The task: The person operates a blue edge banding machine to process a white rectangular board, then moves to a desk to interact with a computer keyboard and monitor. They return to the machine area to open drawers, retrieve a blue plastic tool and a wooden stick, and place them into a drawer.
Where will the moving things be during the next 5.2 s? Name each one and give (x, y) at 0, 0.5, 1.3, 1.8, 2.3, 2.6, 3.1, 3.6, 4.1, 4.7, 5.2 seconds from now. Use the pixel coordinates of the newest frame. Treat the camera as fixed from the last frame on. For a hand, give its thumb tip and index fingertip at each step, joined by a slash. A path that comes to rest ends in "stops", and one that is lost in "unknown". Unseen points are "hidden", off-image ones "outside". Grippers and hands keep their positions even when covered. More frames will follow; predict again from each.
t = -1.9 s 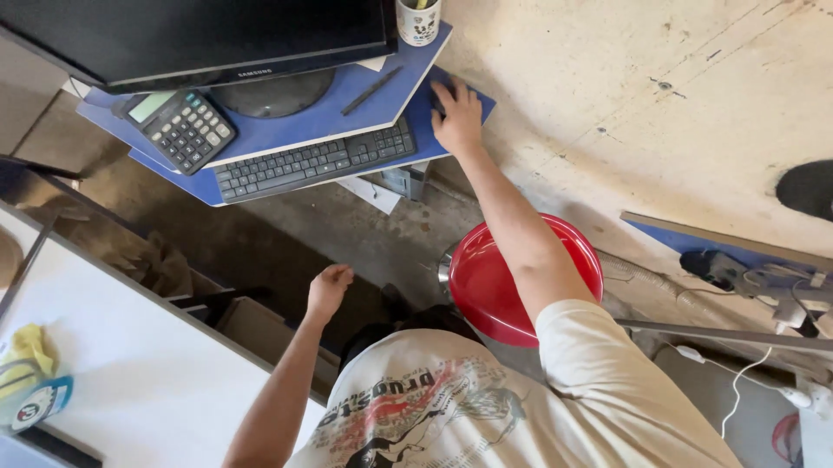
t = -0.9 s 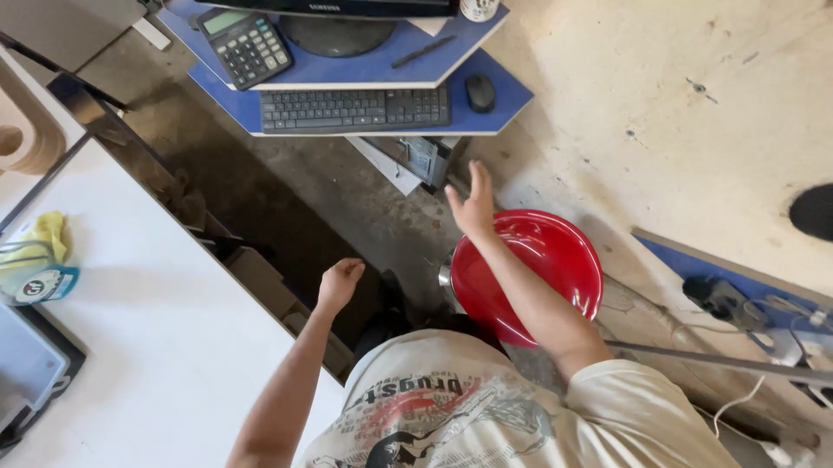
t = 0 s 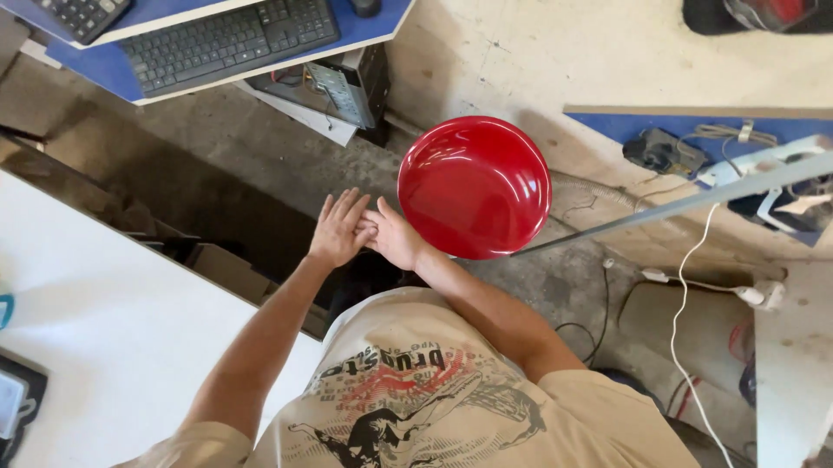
black computer mouse: (366, 5) (366, 5) (366, 5) (366, 5) (366, 5) (366, 5) (366, 5) (366, 5) (366, 5) (366, 5) outside
left hand: (377, 234)/(366, 196) (225, 252)/(211, 251) (202, 231)/(191, 235) (202, 231)/(190, 237) (200, 231)/(189, 237) (209, 236)/(193, 244) (254, 254)/(241, 267) (334, 297)/(321, 305) (346, 304)/(334, 313) (278, 268)/(273, 271) (172, 142)/(155, 134)
right hand: (379, 194)/(350, 207) (364, 193)/(366, 191) (326, 127)/(325, 122) (324, 127)/(326, 125) (327, 126)/(325, 117) (334, 173)/(338, 168) (369, 228)/(367, 217) (462, 238)/(462, 224) (462, 232)/(463, 219) (361, 70)/(364, 58) outside

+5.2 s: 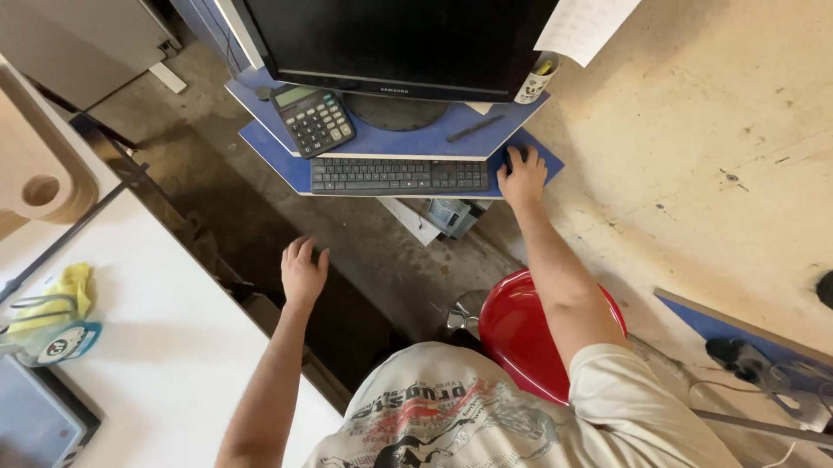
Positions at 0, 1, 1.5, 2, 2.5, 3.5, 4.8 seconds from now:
left hand: (326, 247)/(314, 238) (344, 155)/(315, 154) (338, 150)/(314, 155) (342, 185)/(304, 159) (334, 191)/(306, 162) (336, 192)/(308, 165) (353, 226)/(317, 197)
right hand: (505, 164)/(511, 146) (455, 193)/(484, 165) (447, 197)/(479, 163) (457, 205)/(481, 173) (461, 205)/(485, 175) (466, 204)/(486, 175) (459, 218)/(484, 196)

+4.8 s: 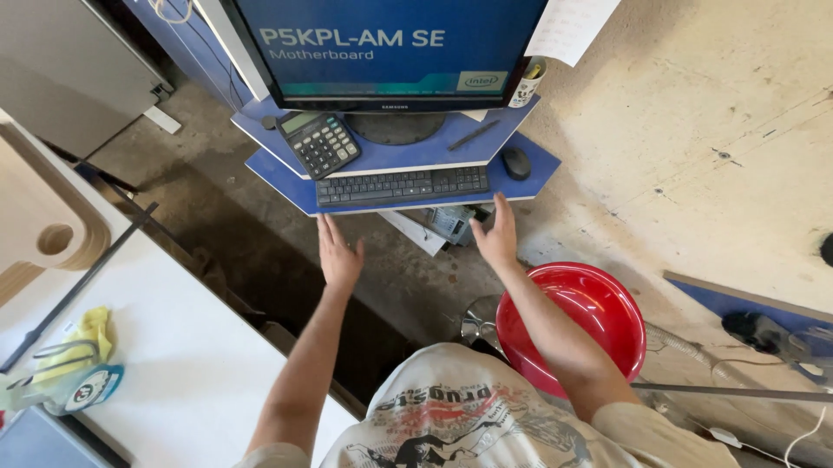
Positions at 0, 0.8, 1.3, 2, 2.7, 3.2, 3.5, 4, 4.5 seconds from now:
left hand: (365, 240)/(329, 216) (429, 257)/(424, 232) (457, 273)/(453, 252) (395, 257)/(445, 253) (399, 260)/(434, 249) (520, 321)/(513, 325) (635, 409)/(628, 415) outside outside
right hand: (469, 222)/(490, 198) (441, 291)/(426, 250) (458, 250)/(442, 226) (433, 325)/(422, 261) (417, 336)/(406, 274) (507, 300)/(502, 292) (639, 387)/(630, 386) outside outside

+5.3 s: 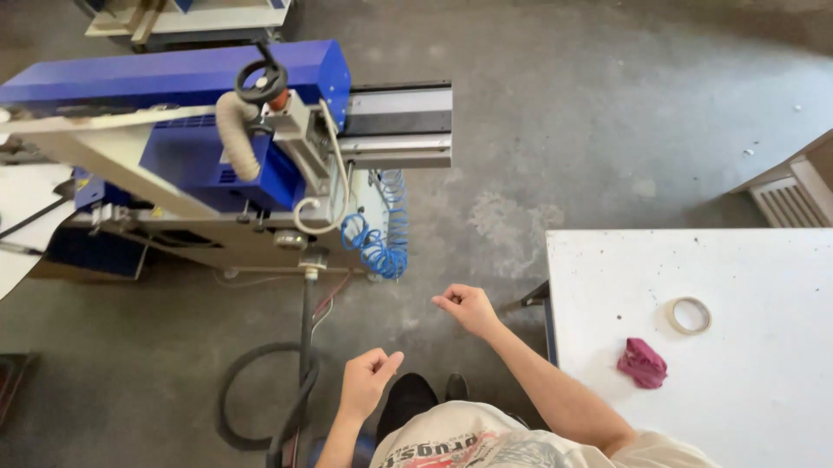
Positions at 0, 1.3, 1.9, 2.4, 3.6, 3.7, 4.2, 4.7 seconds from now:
left hand: (400, 358)/(380, 381) outside outside outside outside outside outside outside
right hand: (434, 299)/(447, 311) outside outside outside outside outside outside outside

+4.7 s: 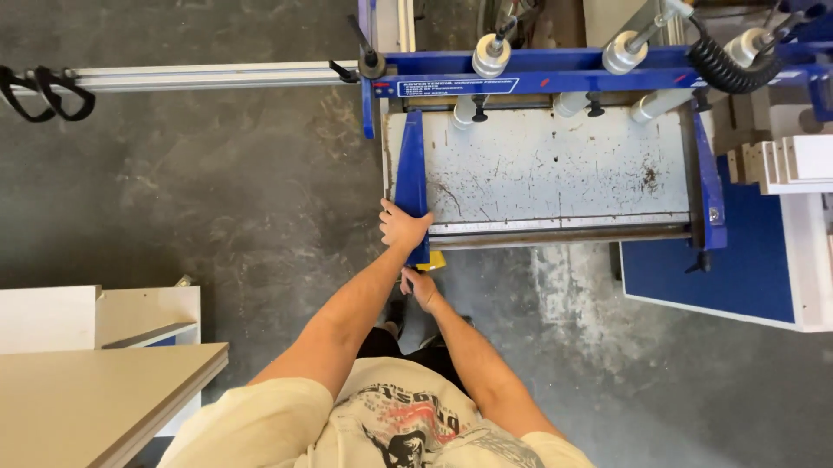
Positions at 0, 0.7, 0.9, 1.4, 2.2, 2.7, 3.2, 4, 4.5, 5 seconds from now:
blue tapered side fence: (411, 186) (407, 184) (400, 185) (333, 215) (492, 344) (677, 362) (795, 388) outside (803, 315) (777, 325)
blue-fronted drawer: (752, 305) (752, 305) (752, 305) (752, 305) (752, 305) (752, 305) (775, 310) (785, 351) (787, 353) (824, 361)
left hand: (432, 216)/(381, 200) (427, 218)/(375, 199) (419, 220)/(376, 201) (349, 247)/(318, 227) (510, 358)/(482, 355) (687, 387)/(665, 348) (822, 427)/(786, 378) outside (817, 337)/(810, 302) (805, 336)/(798, 316)
right hand: (400, 268)/(406, 292) (344, 345)/(357, 319) (373, 336)/(382, 317) (508, 357)/(508, 364) (723, 428)/(710, 427) (800, 358)/(800, 347) (819, 332)/(803, 315) (821, 415)/(807, 396) (815, 420)/(799, 400) (830, 423)/(818, 401)

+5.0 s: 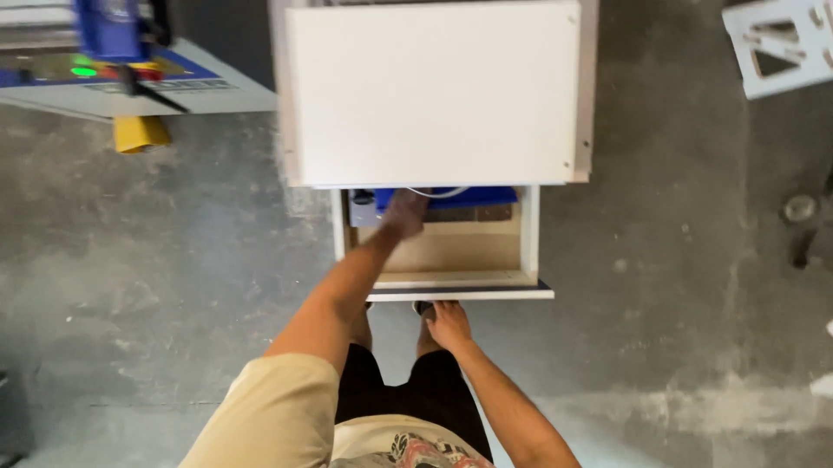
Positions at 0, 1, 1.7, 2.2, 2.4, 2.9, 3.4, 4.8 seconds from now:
blue tapered side fence: (111, 26) (111, 26) (111, 26) outside outside outside outside (178, 135)
blue-fronted drawer: (440, 250) (404, 253) stops
left hand: (422, 219)/(426, 195) (123, 262)/(134, 250) (65, 42)/(83, 34) outside outside outside outside (145, 133)/(157, 140)
right hand: (427, 318)/(432, 295) (120, 125)/(174, 117) (88, 77)/(148, 99) (36, 13)/outside outside outside (94, 10)/outside (86, 140)/(172, 158)

